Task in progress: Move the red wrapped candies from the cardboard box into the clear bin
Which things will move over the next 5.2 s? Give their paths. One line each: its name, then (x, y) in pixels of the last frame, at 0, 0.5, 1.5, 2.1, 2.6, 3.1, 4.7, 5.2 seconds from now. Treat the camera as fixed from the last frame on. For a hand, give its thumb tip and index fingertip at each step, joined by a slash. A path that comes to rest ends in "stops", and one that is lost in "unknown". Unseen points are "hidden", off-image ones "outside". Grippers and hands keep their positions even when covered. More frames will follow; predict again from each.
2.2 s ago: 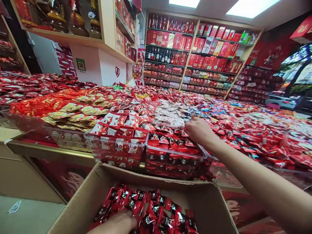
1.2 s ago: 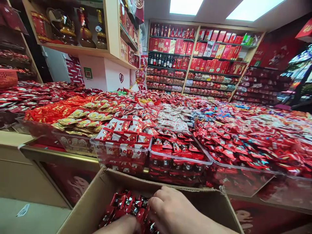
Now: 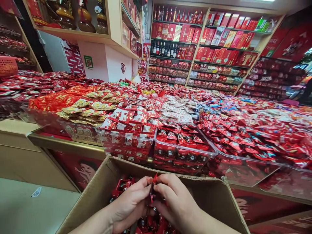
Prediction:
red wrapped candy: (154, 187) hidden hidden (177, 124) (194, 116) (155, 182) (176, 124) hidden
left hand: (153, 184)/(158, 181) (155, 197)/(157, 192) (156, 233)/(157, 226) unknown
right hand: (157, 202)/(153, 188) (182, 129)/(178, 122) (187, 120)/(180, 117) (179, 126)/(177, 124) (188, 116)/(186, 117) (165, 208)/(160, 204) (177, 128)/(175, 123) (179, 125)/(175, 121)

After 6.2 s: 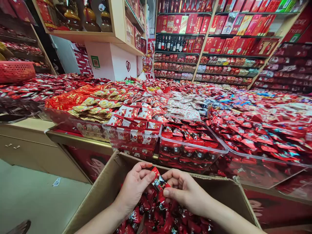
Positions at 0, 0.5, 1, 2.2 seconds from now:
red wrapped candy: (158, 181) (156, 174) (158, 186) (184, 128)
left hand: (156, 172)/(153, 168) (156, 177)/(155, 162) (148, 169)/(158, 166) (160, 198)/(167, 199)
right hand: (162, 193)/(162, 183) (170, 189)/(159, 178) (171, 194)/(163, 191) (187, 132)/(184, 129)

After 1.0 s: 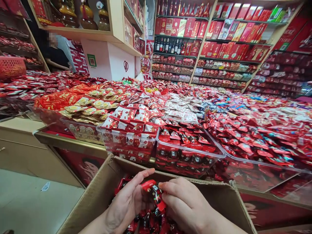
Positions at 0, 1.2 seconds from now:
red wrapped candy: (155, 194) (182, 132)
left hand: (144, 176)/(155, 171) (157, 208)/(164, 207)
right hand: (168, 204)/(161, 200) (185, 135)/(182, 133)

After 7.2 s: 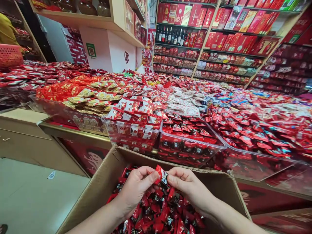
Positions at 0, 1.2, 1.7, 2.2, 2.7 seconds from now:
red wrapped candy: (162, 176) (176, 124) hidden hidden hidden
left hand: (159, 174)/(159, 180) (159, 182)/(157, 184) (162, 194)/(161, 192) unknown
right hand: (167, 178)/(163, 182) (176, 127)/(178, 128) (180, 117)/(179, 117) (177, 132)/(173, 133) (165, 204)/(160, 194)

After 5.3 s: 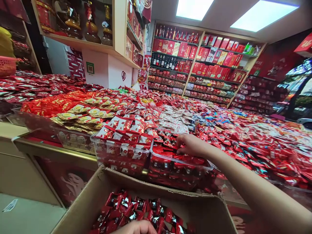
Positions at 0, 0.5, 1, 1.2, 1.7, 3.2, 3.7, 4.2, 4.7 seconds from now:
red wrapped candy: hidden hidden hidden (150, 206) (149, 207) (184, 145) hidden hidden hidden
right hand: (178, 152)/(179, 149) outside outside (153, 214)/(155, 207) (154, 210)/(155, 202) (182, 150)/(179, 143) outside unknown

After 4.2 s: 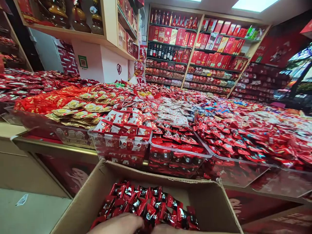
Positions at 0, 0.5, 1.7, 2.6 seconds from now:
red wrapped candy: hidden (151, 195) (146, 191) (164, 129)

